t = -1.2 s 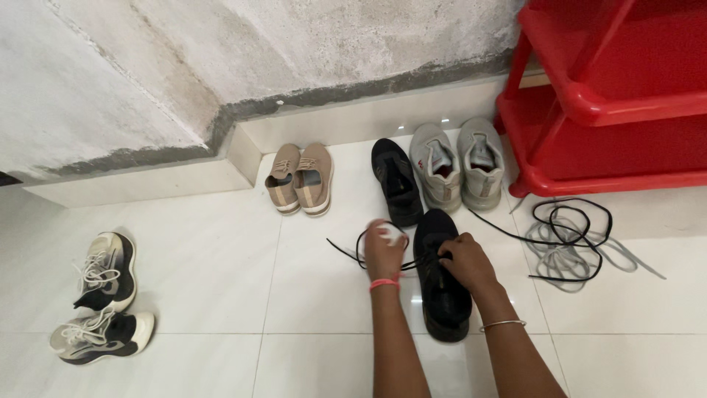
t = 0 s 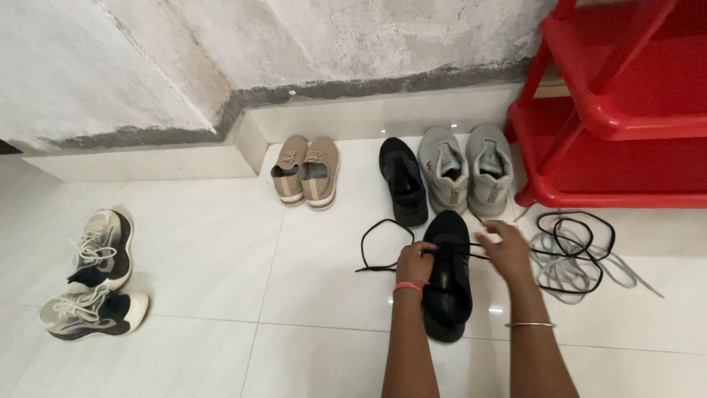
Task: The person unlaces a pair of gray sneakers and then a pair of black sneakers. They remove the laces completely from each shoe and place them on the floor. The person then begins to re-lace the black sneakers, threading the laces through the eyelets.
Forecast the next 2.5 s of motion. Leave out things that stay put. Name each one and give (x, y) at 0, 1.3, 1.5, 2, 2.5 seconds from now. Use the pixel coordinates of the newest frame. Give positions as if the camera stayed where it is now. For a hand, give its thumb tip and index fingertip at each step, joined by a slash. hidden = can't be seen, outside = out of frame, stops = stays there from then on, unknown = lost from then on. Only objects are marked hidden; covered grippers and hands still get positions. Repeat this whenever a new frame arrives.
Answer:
black shoelace: (398, 252) (382, 250) (384, 252) (380, 250) (370, 246)
left hand: (427, 258)/(435, 250) (437, 256)/(438, 248) (413, 240)/(414, 239) (425, 252)/(427, 250) (411, 244)/(396, 228)
right hand: (478, 238)/(486, 229) (448, 275)/(450, 248) (451, 275)/(454, 250) (445, 274)/(456, 246) (447, 259)/(452, 239)

